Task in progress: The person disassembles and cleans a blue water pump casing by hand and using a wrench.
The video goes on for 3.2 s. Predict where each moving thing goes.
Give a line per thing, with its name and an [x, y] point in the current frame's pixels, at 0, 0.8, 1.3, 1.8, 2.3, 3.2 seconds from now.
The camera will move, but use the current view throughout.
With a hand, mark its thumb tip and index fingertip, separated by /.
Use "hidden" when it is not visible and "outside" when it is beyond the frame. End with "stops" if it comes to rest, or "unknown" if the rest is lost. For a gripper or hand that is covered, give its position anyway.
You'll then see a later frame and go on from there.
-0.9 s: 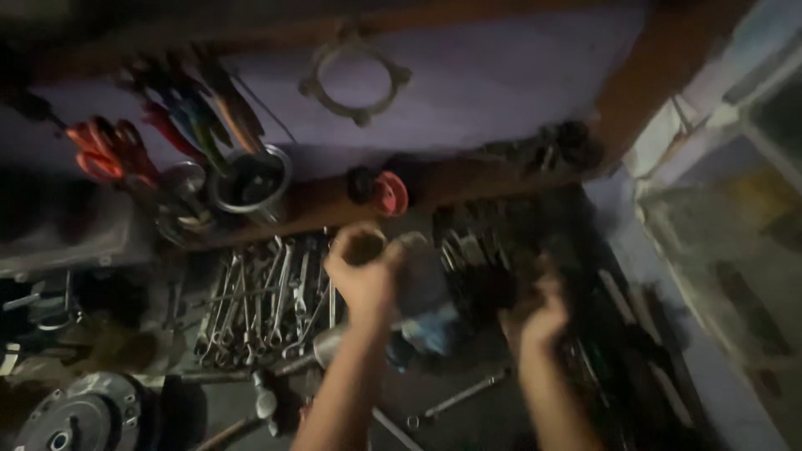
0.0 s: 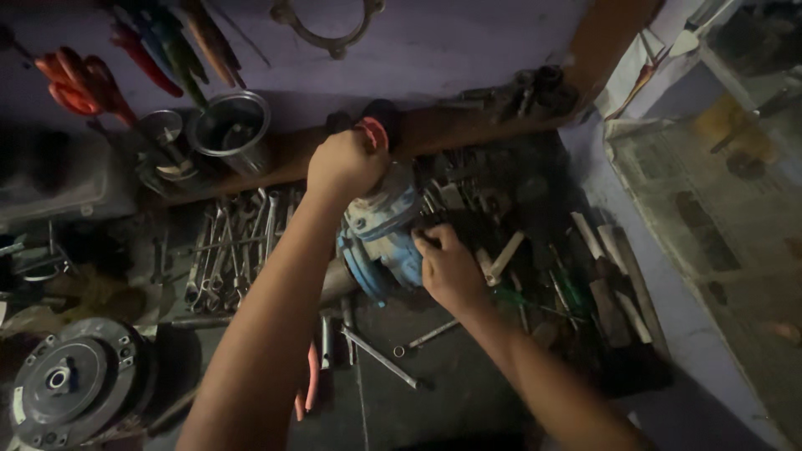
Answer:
blue water pump casing: [386, 233] [384, 235] [383, 235] [378, 249] [381, 251] [420, 231]
left hand: [384, 151]/[370, 153] [380, 137]/[367, 151] [384, 151]/[371, 149] [356, 148]/[359, 149] [278, 314]/[294, 305] [250, 265]/[270, 271]
right hand: [425, 249]/[413, 233] [407, 271]/[390, 250] [397, 254]/[383, 249] [328, 142]/[324, 136] [318, 154]/[311, 152] [489, 144]/[475, 141]

